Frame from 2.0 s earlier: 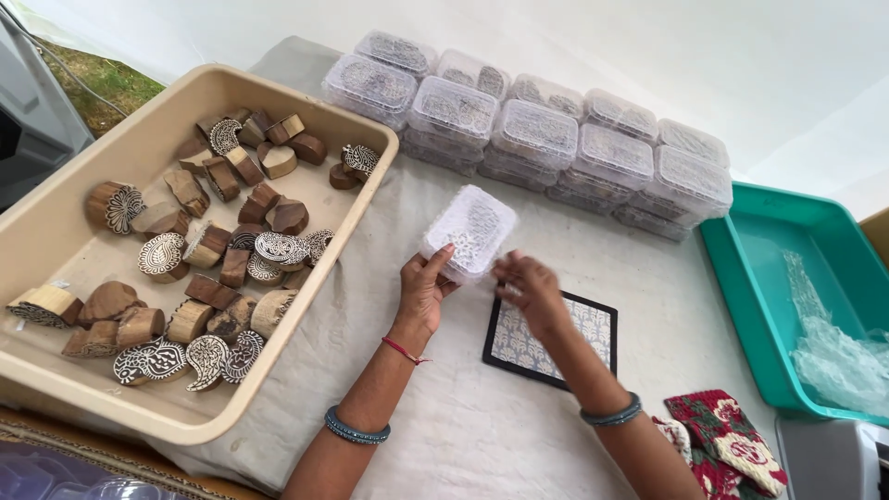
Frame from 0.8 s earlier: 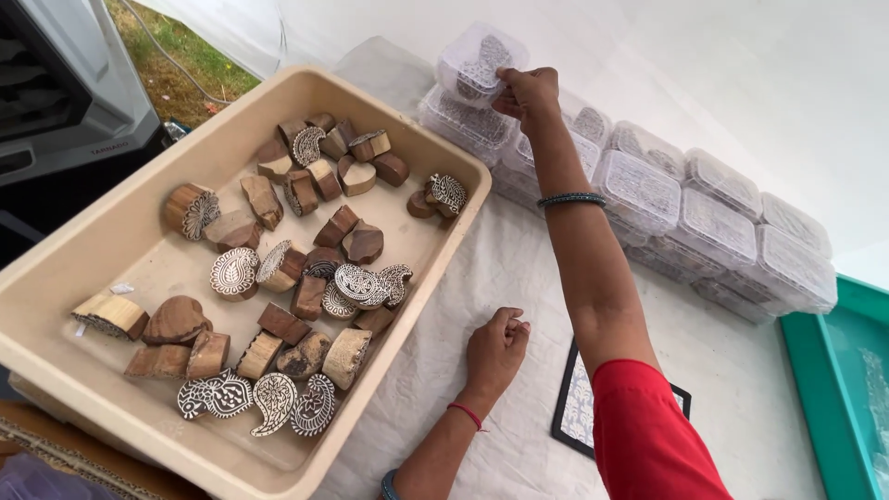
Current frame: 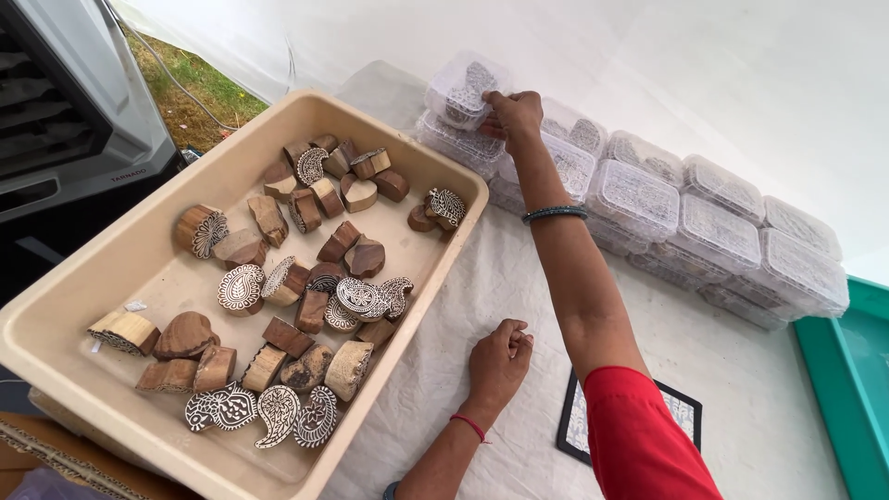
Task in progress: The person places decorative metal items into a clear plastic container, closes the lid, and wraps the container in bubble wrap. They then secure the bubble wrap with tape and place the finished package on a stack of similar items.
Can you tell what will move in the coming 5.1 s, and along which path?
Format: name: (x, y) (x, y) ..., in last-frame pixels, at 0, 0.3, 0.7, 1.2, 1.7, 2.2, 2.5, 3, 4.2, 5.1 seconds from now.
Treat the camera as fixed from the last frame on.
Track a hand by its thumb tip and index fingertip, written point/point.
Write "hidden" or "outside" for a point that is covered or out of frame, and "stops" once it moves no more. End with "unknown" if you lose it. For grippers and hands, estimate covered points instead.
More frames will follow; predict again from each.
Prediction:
left hand: (530, 337)/(525, 327) (529, 335)/(524, 328) (527, 334)/(522, 326) (525, 335)/(522, 325) (514, 340)/(518, 327) (514, 349)/(519, 335) (522, 362)/(529, 345) (530, 364)/(536, 346) outside (261, 316)/(219, 308)
right hand: (485, 93)/(496, 103) (483, 92)/(490, 107) (443, 130)/(475, 75) (444, 122)/(452, 82) (463, 223)/(472, 181) (638, 457)/(644, 427) (646, 468)/(649, 436) (650, 463)/(650, 432) (617, 408)/(621, 394) (647, 448)/(644, 428)

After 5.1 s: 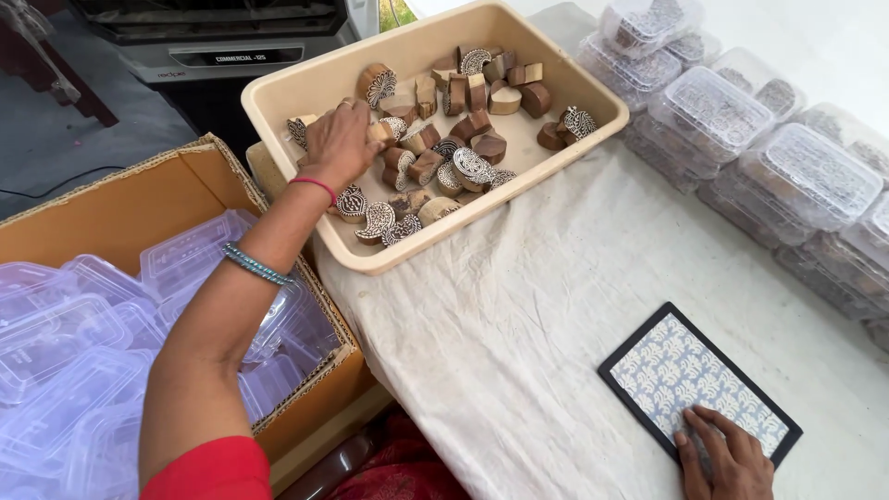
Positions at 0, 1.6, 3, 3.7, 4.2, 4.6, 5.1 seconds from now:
carved wooden printing block: (304, 131) hidden (694, 362) (686, 367) (691, 371) (747, 398) (743, 416)
red floral cloth: outside outside outside (688, 372) (685, 371) (764, 445) (701, 431)
right hand: (682, 438)/(688, 420) (679, 425)/(685, 402) outside (695, 382)/(705, 363) (702, 377)/(718, 354) (787, 448)/(797, 432) (757, 426)/(764, 438)

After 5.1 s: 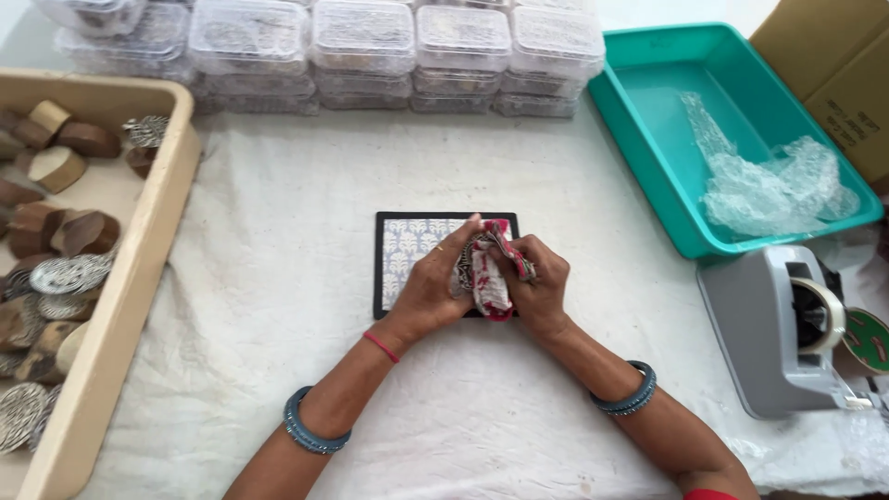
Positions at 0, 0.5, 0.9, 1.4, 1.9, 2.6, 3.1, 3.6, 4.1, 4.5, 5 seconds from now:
carved wooden printing block: (468, 269) (465, 253) (488, 292) (485, 267) (444, 261) (470, 249) (469, 261) (444, 242) (492, 267) (480, 258) (471, 286)
red floral cloth: (495, 268) (478, 281) (505, 253) (516, 247) (473, 284) (509, 258) (494, 263) (523, 240) (516, 244) (535, 232) (482, 271)
left hand: (482, 293)/(476, 216) (486, 294)/(462, 220) (505, 321)/(496, 238) (502, 284)/(485, 238) (469, 261)/(442, 216) (479, 261)/(474, 248) (483, 278)/(467, 245) (448, 242)/(426, 212) (490, 275)/(470, 234) (472, 262)/(461, 227) (465, 267)/(449, 219)
right hand: (494, 251)/(505, 254) (481, 280)/(493, 261) (517, 243)/(499, 236) (525, 245)/(521, 232) (467, 281)/(472, 241) (508, 241)/(525, 254) (477, 264)/(499, 262) (517, 237)/(521, 241) (507, 242)/(507, 237) (539, 223)/(532, 229) (483, 275)/(489, 258)

